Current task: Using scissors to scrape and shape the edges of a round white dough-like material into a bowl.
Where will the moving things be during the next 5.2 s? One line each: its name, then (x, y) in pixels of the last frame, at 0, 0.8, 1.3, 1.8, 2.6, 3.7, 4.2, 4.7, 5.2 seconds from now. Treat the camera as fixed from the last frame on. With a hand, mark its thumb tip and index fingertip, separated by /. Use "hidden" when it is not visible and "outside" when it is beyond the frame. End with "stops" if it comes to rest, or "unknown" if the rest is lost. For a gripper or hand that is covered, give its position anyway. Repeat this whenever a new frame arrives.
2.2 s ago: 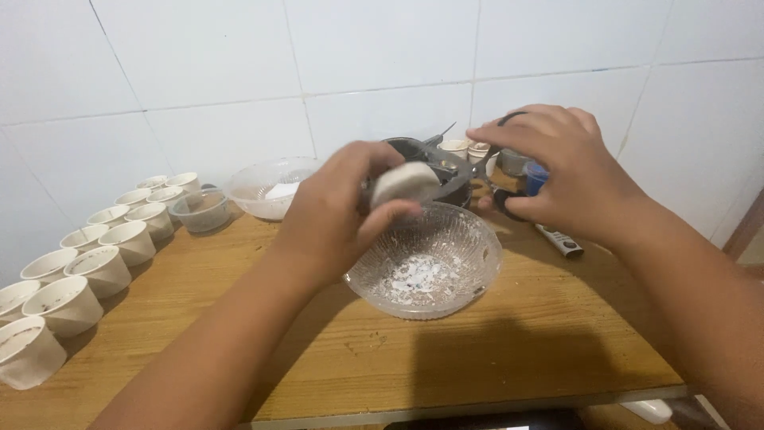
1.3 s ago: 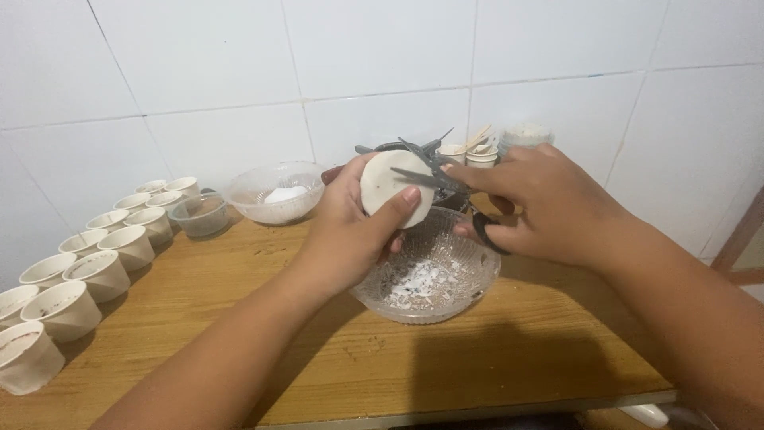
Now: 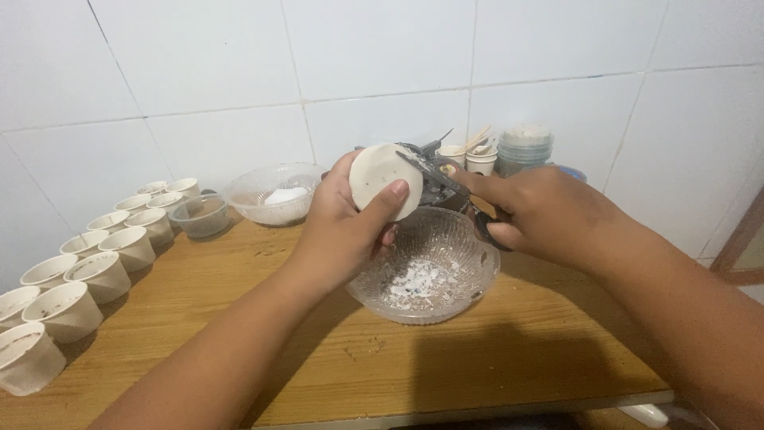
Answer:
round white disc: (386, 183) (393, 189) (405, 193) (401, 192) (401, 198) (397, 198) (394, 193) (402, 204) (394, 194)
black-handled scissors: (455, 189) (454, 195) (459, 191) (461, 192) (461, 198) (460, 199) (463, 197) (459, 204) (462, 198)
left hand: (404, 184)/(397, 164) (411, 192)/(410, 174) (424, 200)/(422, 166) (418, 199)/(412, 169) (417, 203)/(417, 176) (407, 202)/(409, 168) (406, 196)/(407, 164) (412, 209)/(415, 176) (405, 200)/(409, 165)
right hand: (498, 230)/(454, 178) (474, 231)/(449, 183) (476, 230)/(459, 189) (494, 232)/(481, 199) (495, 235)/(490, 220) (484, 238)/(491, 231) (491, 228)/(497, 227) (476, 241)/(489, 234) (491, 229)/(497, 233)

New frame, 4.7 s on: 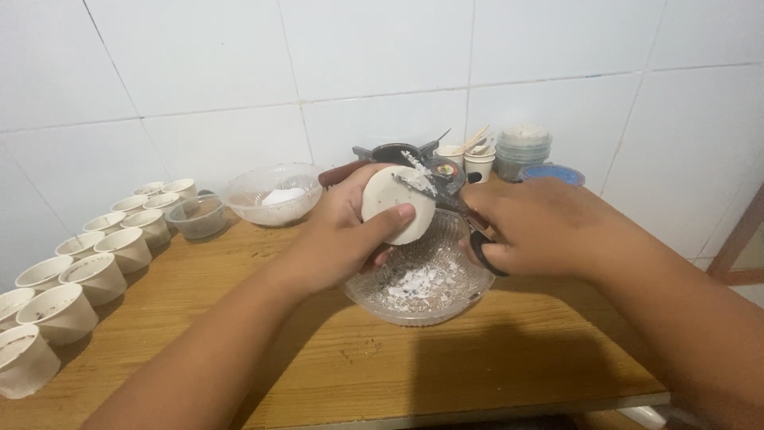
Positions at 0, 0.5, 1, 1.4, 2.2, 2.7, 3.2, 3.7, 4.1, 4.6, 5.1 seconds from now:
round white disc: (398, 204) (390, 195) (399, 211) (393, 203) (398, 210) (388, 211) (384, 188) (419, 239) (419, 232) (422, 224) (408, 209)
black-handled scissors: (456, 204) (459, 199) (457, 209) (460, 203) (460, 208) (467, 206) (459, 195) (464, 212) (466, 207) (467, 190) (461, 188)
left hand: (408, 210)/(412, 176) (401, 201)/(405, 165) (406, 214)/(413, 182) (403, 205)/(410, 175) (405, 208)/(413, 185) (399, 203)/(409, 184) (390, 199)/(387, 175) (405, 221)/(420, 215) (413, 219)/(418, 215) (405, 209)/(407, 203) (397, 210)/(381, 211)
right hand: (473, 242)/(486, 235) (488, 230)/(494, 234) (481, 240)/(489, 239) (492, 231)/(496, 235) (482, 235)/(495, 238) (500, 225)/(505, 228) (488, 199)/(477, 186) (488, 171)/(454, 173) (488, 170)/(463, 174) (489, 200)/(455, 165) (489, 220)/(455, 170)

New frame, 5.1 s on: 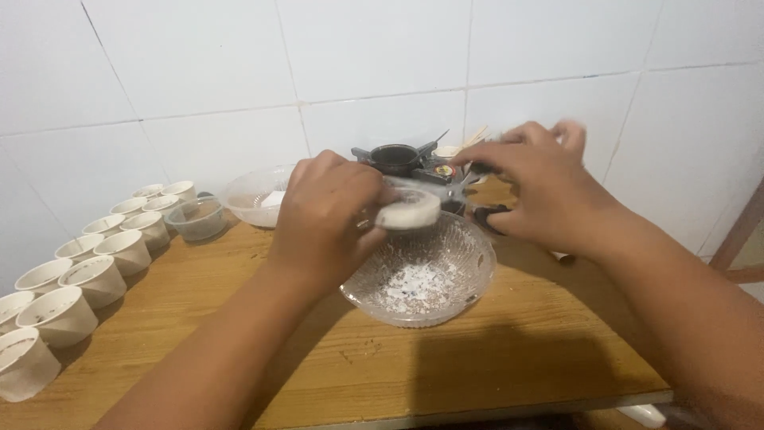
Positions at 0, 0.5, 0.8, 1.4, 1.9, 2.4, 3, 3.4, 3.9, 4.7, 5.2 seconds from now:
round white disc: (406, 210) (401, 209) (397, 204) (396, 206) (395, 207) (393, 204) (401, 222) (401, 214) (430, 229) (424, 225) (422, 217)
black-handled scissors: (458, 189) (463, 190) (461, 194) (464, 189) (463, 192) (461, 193) (462, 192) (456, 186) (458, 183) (466, 185) (425, 161)
left hand: (394, 210)/(379, 212) (382, 225)/(372, 205) (411, 225)/(359, 206) (415, 229)/(356, 211) (415, 233)/(360, 210) (413, 231)/(360, 209) (401, 235)/(384, 218) (412, 227)/(389, 209) (456, 243)/(419, 214) (440, 254)/(404, 212) (441, 238)/(407, 206)
right hand: (486, 220)/(453, 170) (496, 220)/(467, 165) (500, 230)/(466, 169) (500, 216)/(473, 167) (509, 213)/(473, 174) (498, 218)/(467, 179) (499, 212)/(464, 164) (489, 213)/(463, 154) (489, 199)/(483, 163) (508, 171)/(489, 171) (480, 185)/(479, 132)

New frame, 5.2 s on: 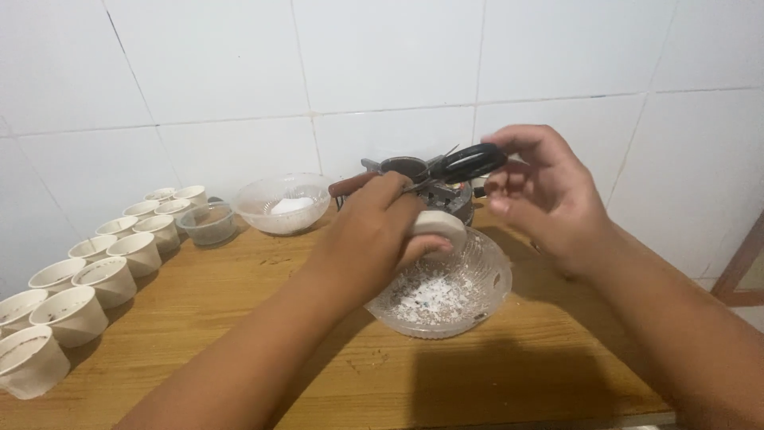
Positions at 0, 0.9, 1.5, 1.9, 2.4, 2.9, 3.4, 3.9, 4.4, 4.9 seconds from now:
round white disc: (433, 229) (428, 218) (427, 232) (424, 229) (426, 256) (435, 274) (437, 286) (403, 224) (388, 191) (418, 215)
black-handled scissors: (438, 176) (517, 130) (521, 158) (496, 195) (488, 186) (492, 181) (477, 195) (487, 194) (475, 203) (471, 207)
left hand: (452, 250)/(419, 218) (445, 237)/(424, 212) (416, 234)/(425, 217) (415, 237)/(432, 177) (422, 271)/(414, 146) (423, 281)/(396, 146) (427, 289)/(412, 155) (401, 226)/(357, 122) (383, 181)/(379, 176) (420, 215)/(424, 178)
right hand: (491, 200)/(492, 150) (547, 143)/(530, 125) (513, 207)/(512, 151) (524, 220)/(497, 184) (526, 211)/(498, 180) (502, 224)/(494, 175) (501, 229)/(479, 191) (519, 220)/(495, 189) (484, 254)/(479, 205) (486, 245)/(481, 205)

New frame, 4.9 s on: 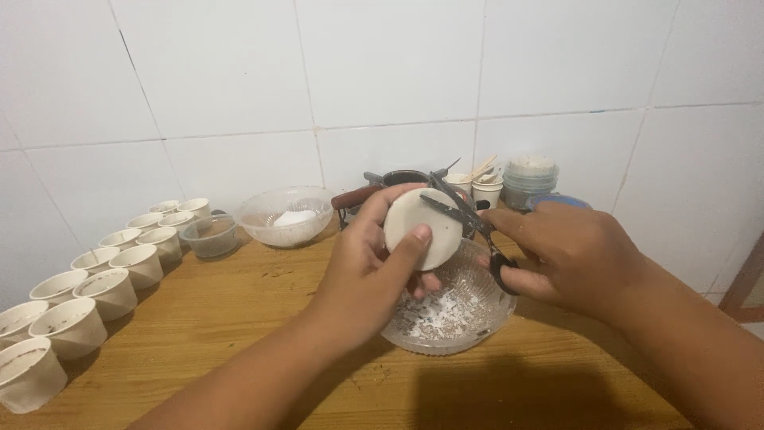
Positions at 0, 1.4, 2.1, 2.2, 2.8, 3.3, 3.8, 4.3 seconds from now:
round white disc: (423, 229) (413, 220) (413, 222) (414, 221) (417, 225) (413, 226) (405, 223) (388, 206)
left hand: (425, 230)/(428, 193) (420, 229)/(427, 200) (420, 233)/(430, 205) (421, 231)/(430, 204) (423, 238)/(431, 204) (419, 237)/(426, 211) (407, 233)/(412, 215) (396, 214)/(393, 197)
right hand: (490, 260)/(485, 220) (519, 257)/(484, 214) (519, 267)/(485, 218) (522, 261)/(487, 217) (517, 264)/(484, 218) (514, 256)/(479, 219) (517, 260)/(485, 218) (518, 251)/(491, 209)

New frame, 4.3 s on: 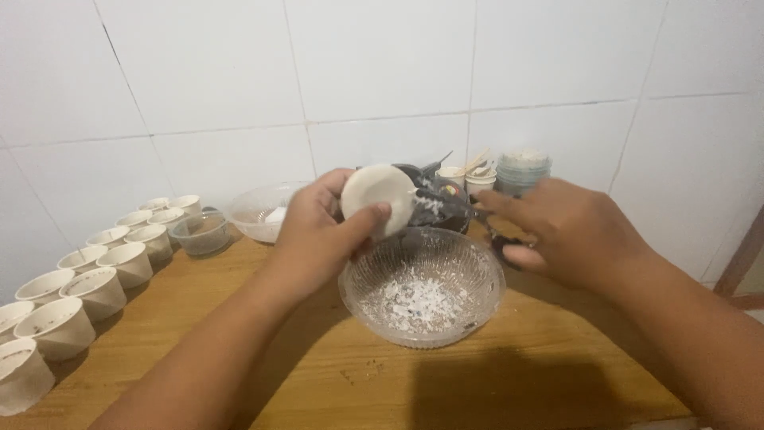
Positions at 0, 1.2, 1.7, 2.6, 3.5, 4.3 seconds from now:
round white disc: (378, 201) (412, 226) (417, 230) (407, 212) (404, 212) (404, 285)
black-handled scissors: (477, 215) (482, 226) (474, 217) (474, 211) (470, 204) (555, 268)
left hand: (386, 209)/(383, 191) (405, 220)/(408, 212) (408, 238)/(415, 215) (398, 224)/(402, 202) (398, 224)/(401, 201) (401, 289)/(401, 275)
right hand: (511, 244)/(483, 202) (521, 243)/(486, 192) (507, 245)/(482, 174) (504, 237)/(485, 160) (509, 231)/(490, 169) (541, 295)/(569, 285)

